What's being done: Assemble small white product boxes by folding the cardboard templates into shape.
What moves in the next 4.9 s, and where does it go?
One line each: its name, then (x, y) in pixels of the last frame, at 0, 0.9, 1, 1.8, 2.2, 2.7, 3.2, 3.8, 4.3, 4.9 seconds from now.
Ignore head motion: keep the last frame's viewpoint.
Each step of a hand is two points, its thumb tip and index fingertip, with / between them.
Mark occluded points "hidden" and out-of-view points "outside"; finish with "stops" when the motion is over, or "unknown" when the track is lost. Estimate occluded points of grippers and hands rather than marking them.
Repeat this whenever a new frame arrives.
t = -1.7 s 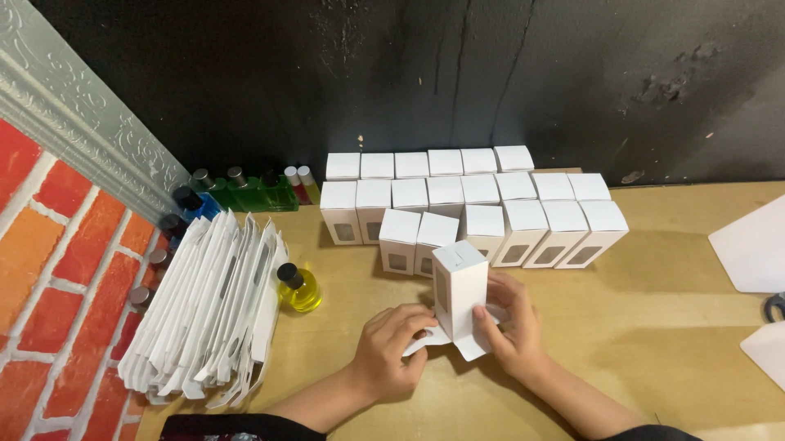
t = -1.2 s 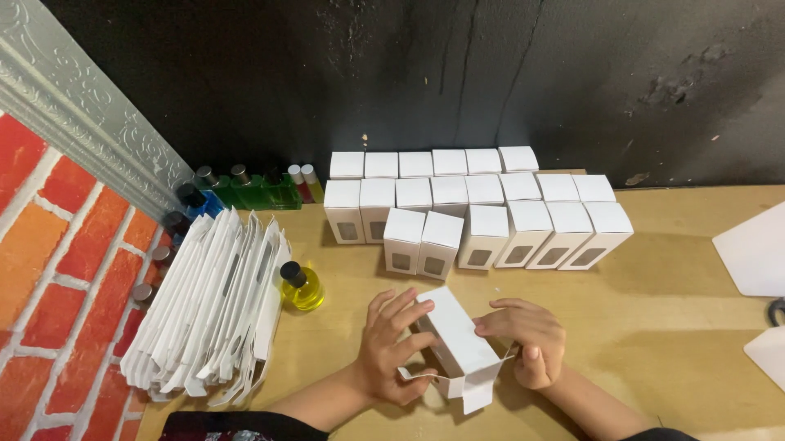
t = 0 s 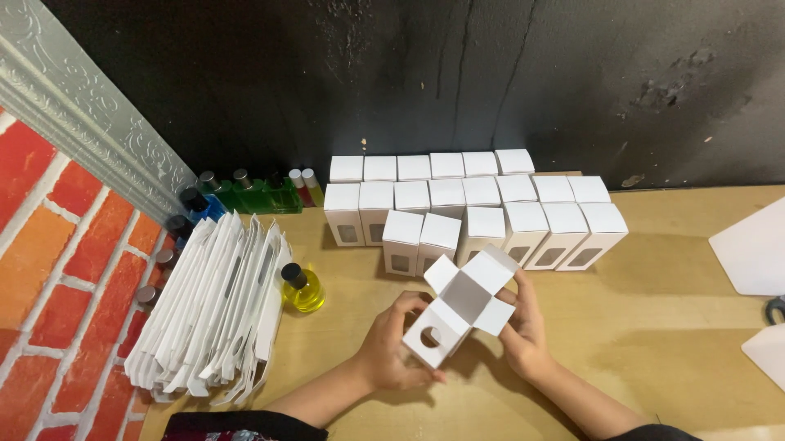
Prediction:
white cardboard box with window: (457, 312) (463, 326) (463, 327) (461, 330) (461, 327) (461, 329) (456, 318) (459, 341) (457, 336) (462, 341)
left hand: (444, 382)/(428, 308) (435, 347)/(433, 330) (429, 349)/(434, 331) (425, 351)/(430, 349) (421, 346)/(432, 346) (435, 353)/(422, 343) (434, 337)/(428, 318) (441, 350)/(413, 315) (419, 349)/(439, 334) (438, 383)/(440, 327)
right hand: (491, 314)/(504, 264) (499, 330)/(495, 301) (499, 331)/(486, 292) (469, 366)/(480, 319) (467, 359)/(479, 320) (471, 366)/(492, 312) (501, 329)/(486, 298) (471, 359)/(482, 312) (470, 357)/(488, 336) (491, 368)/(483, 309)

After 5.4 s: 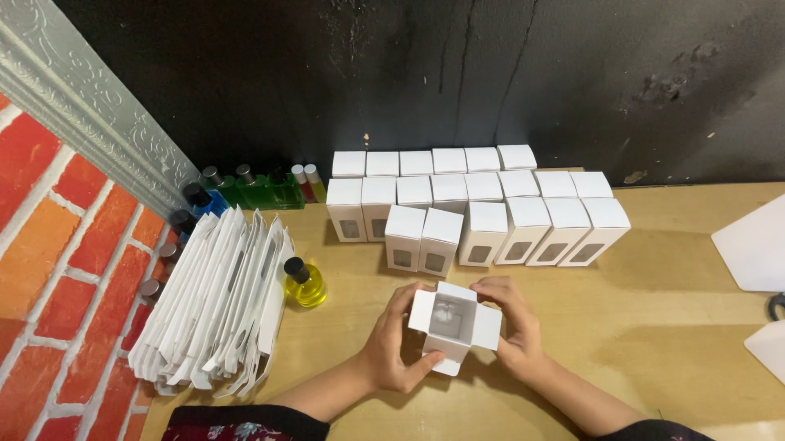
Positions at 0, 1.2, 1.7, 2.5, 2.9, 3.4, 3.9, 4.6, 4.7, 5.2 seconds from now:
white cardboard box with window: (451, 325) (445, 330) (460, 337) (451, 325) (453, 326) (456, 328) (464, 325) (463, 330) (463, 329) (462, 313)
left hand: (441, 353)/(422, 286) (433, 347)/(413, 314) (436, 353)/(430, 336) (442, 345)/(421, 339) (447, 348)/(427, 337) (448, 351)/(426, 335) (455, 387)/(437, 341) (448, 361)/(437, 328) (448, 359)/(436, 327) (453, 348)/(449, 330)
right hand: (482, 324)/(474, 291) (477, 364)/(474, 323) (487, 327)/(468, 306) (465, 369)/(462, 318) (467, 370)/(463, 320) (474, 366)/(468, 314) (503, 320)/(474, 296) (506, 340)/(474, 318) (506, 339)/(474, 315) (503, 311)/(473, 287)

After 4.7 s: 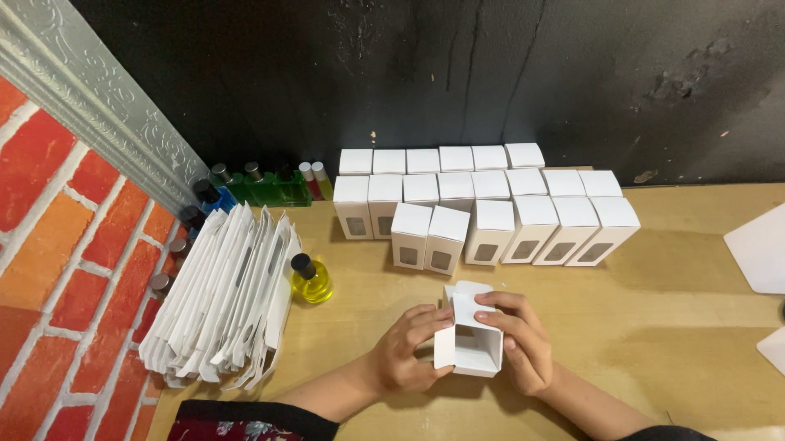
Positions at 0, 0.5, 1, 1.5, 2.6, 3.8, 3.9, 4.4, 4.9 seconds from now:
white cardboard box with window: (470, 331) (469, 315) (466, 309) (464, 312) (463, 305) stops
left hand: (454, 361)/(442, 328) (460, 350)/(455, 332) (460, 347)/(453, 320) (458, 362)/(455, 322) (445, 331)/(455, 319) stops
right hand: (514, 342)/(480, 318) (510, 313)/(480, 289) (504, 317)/(492, 281) (495, 328)/(482, 317) (486, 326)/(481, 316) (488, 328)/(481, 320) (487, 329)/(481, 320) (487, 328)/(480, 318) (486, 326)/(477, 314)

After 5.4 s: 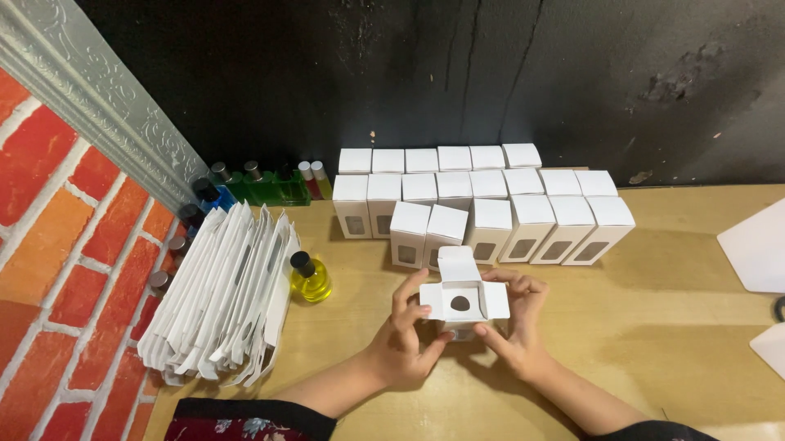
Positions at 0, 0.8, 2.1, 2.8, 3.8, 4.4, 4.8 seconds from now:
left hand: (446, 331)/(429, 308) (448, 331)/(449, 307) (444, 332)/(459, 314) (448, 336)/(461, 320) (447, 331)/(453, 316) stops
right hand: (483, 323)/(513, 294) (481, 325)/(502, 298) (479, 326)/(476, 300) (485, 343)/(504, 318) (481, 327)/(486, 312) (476, 325)/(471, 312) (475, 326)/(475, 305)

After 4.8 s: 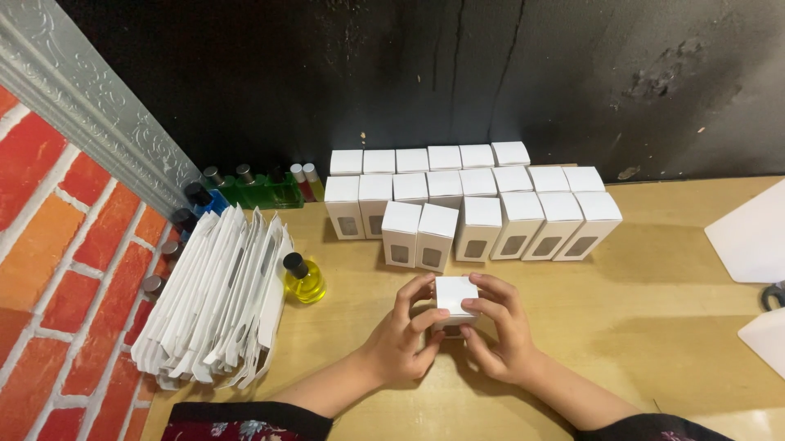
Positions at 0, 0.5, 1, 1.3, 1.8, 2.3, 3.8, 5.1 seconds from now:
white cardboard box with window: (456, 304) (458, 306) (453, 318) (456, 320) (464, 329) (466, 318) (459, 317) (459, 328)
left hand: (437, 329)/(445, 316) (433, 332)/(444, 323) (420, 329)/(428, 332) (422, 337)/(429, 333) (432, 337)/(454, 302) (449, 334)/(444, 281) (443, 328)/(428, 316) (431, 338)/(428, 294)
right hand: (469, 325)/(468, 304) (467, 326)/(479, 281) (470, 343)/(466, 307) (470, 342)/(470, 296) (485, 312)/(477, 268) (496, 303)/(458, 284) (472, 352)/(456, 290) (511, 365)/(459, 306)

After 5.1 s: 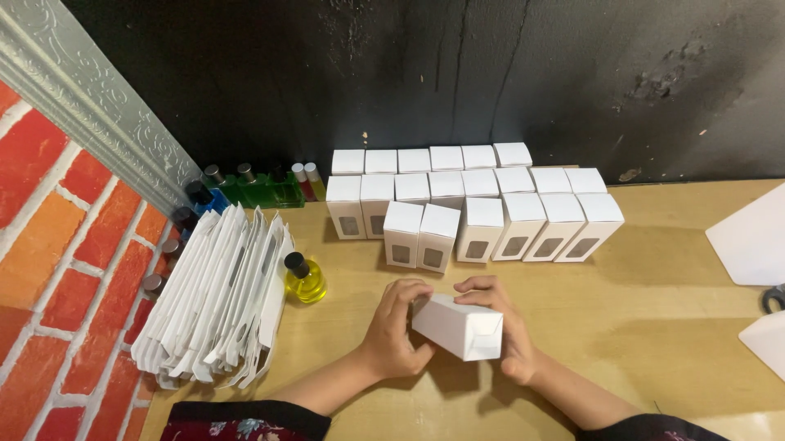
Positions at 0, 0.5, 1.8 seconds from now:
white cardboard box with window: (459, 327) (441, 303) (451, 307)
left hand: (430, 337)/(428, 293) (413, 300)/(401, 262) (425, 298)/(429, 267)
right hand: (510, 364)/(459, 305) (477, 329)/(458, 297) (459, 328)/(478, 254)

